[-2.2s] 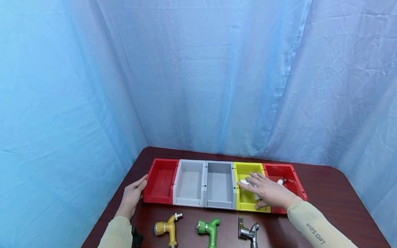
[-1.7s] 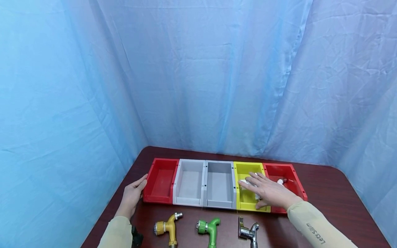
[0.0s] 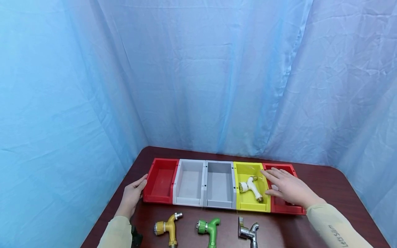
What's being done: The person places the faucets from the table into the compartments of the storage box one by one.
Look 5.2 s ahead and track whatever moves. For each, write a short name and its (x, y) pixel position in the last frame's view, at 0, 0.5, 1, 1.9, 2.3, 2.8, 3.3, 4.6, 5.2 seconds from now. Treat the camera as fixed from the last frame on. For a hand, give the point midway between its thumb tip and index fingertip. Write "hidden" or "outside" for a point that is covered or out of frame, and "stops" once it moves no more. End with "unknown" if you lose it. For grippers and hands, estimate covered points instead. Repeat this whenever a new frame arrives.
left hand: (148, 177) (148, 177) (148, 177) (148, 177) (148, 177) (145, 174) (164, 175) (235, 219) (257, 239)
right hand: (264, 182) (279, 177) (296, 178) (299, 186) stops

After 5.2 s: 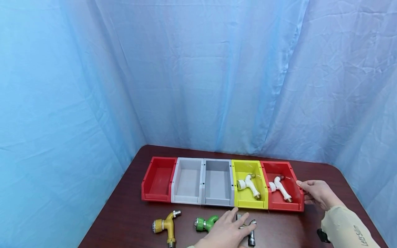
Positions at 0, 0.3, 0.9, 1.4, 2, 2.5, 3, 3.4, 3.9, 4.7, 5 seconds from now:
chrome faucet: (247, 229) (247, 229) (248, 229) (248, 230) (249, 230) (251, 229) (249, 221) (245, 213) (238, 203) (224, 191) (221, 190)
left hand: (255, 236) (259, 238) (259, 240) (259, 242) (258, 244) (259, 243) (257, 235) (251, 223) (243, 211) (229, 198) (226, 196)

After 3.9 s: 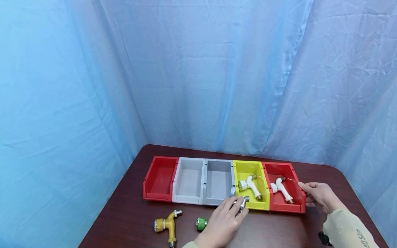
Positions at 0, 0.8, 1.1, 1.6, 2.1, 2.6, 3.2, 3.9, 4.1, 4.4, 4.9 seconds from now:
chrome faucet: (239, 203) (226, 191) (222, 190) (219, 188) (218, 186) (217, 184) (218, 184) (217, 186) stops
left hand: (244, 211) (231, 199) (227, 197) (225, 194) (223, 191) (223, 188) (223, 188) (223, 189) (225, 191) (227, 196) (226, 205)

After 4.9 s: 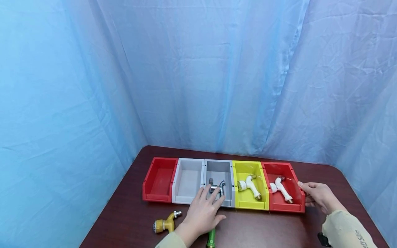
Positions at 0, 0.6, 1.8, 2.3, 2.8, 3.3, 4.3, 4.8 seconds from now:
green faucet: (212, 234) (212, 234) (212, 234) (212, 234) (210, 227) (210, 225) (207, 214) (203, 204)
left hand: (226, 206) (225, 222) (218, 246) (218, 246) (217, 247) (217, 245) (213, 232) (209, 221)

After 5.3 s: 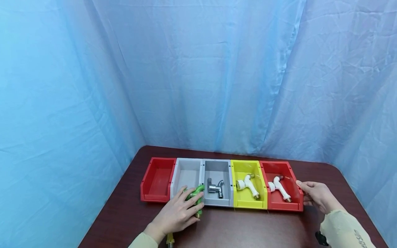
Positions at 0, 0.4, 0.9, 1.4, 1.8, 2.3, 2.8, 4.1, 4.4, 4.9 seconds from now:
green faucet: (196, 196) (194, 191) (190, 187) (189, 184) (188, 182) (188, 182) (188, 181) (189, 183) stops
left hand: (204, 212) (201, 206) (198, 200) (197, 197) (196, 195) (196, 195) (196, 193) (196, 188) (192, 192) (191, 197)

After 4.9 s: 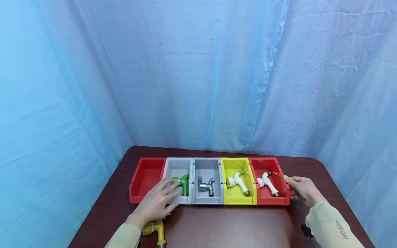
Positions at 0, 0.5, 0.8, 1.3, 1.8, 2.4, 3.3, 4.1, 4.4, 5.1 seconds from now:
yellow faucet: (158, 226) (158, 226) (158, 226) (158, 226) (158, 226) (156, 228) (156, 228) (154, 221) (154, 220) (149, 211)
left hand: (181, 197) (177, 206) (174, 211) (169, 224) (169, 232) (168, 241) (167, 245) (165, 240) (165, 236) (160, 226)

